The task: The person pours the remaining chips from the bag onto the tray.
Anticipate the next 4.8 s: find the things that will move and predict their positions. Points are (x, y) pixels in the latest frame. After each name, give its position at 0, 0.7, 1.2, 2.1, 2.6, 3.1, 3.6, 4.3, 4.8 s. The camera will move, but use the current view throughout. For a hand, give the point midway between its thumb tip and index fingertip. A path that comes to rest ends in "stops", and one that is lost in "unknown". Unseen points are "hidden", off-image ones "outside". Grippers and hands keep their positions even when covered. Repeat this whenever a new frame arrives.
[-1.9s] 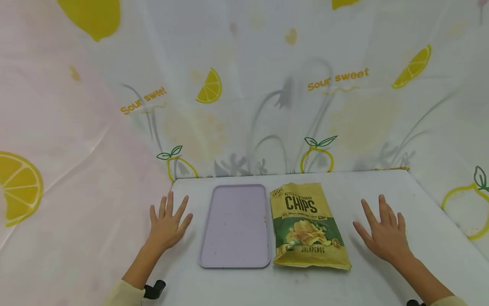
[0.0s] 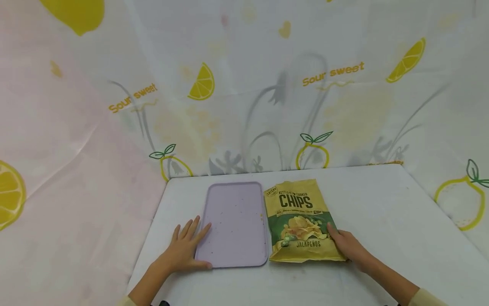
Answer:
yellow and green chips bag: (300, 221) (298, 218) (298, 211) (294, 208) (278, 194) (272, 198) (268, 192) (270, 197) (273, 204)
right hand: (323, 234) (326, 234) (332, 230) (336, 216) (314, 191) (302, 188) (302, 183) (300, 190) (298, 193)

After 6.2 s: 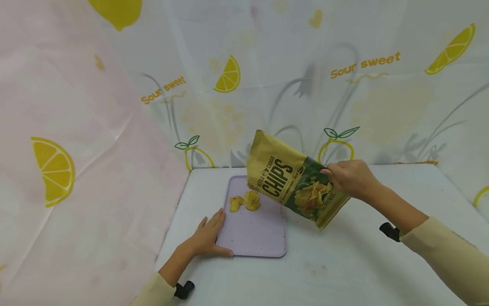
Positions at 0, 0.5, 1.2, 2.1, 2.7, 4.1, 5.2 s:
yellow and green chips bag: (294, 179) (298, 185) (297, 189) (297, 196) (302, 194) stops
right hand: (327, 178) (331, 181) (334, 187) (331, 191) (335, 191) (339, 192) (338, 194)

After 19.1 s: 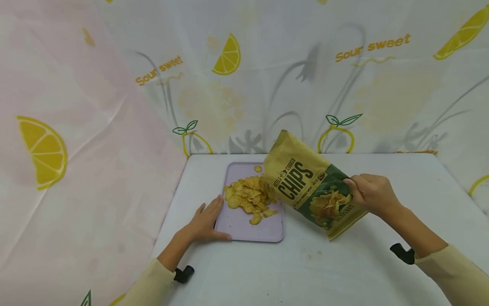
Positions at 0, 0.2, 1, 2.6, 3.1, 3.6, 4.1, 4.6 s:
yellow and green chips bag: (313, 184) (312, 187) (310, 186) (313, 182) (330, 167) (348, 151) (328, 161) (308, 170)

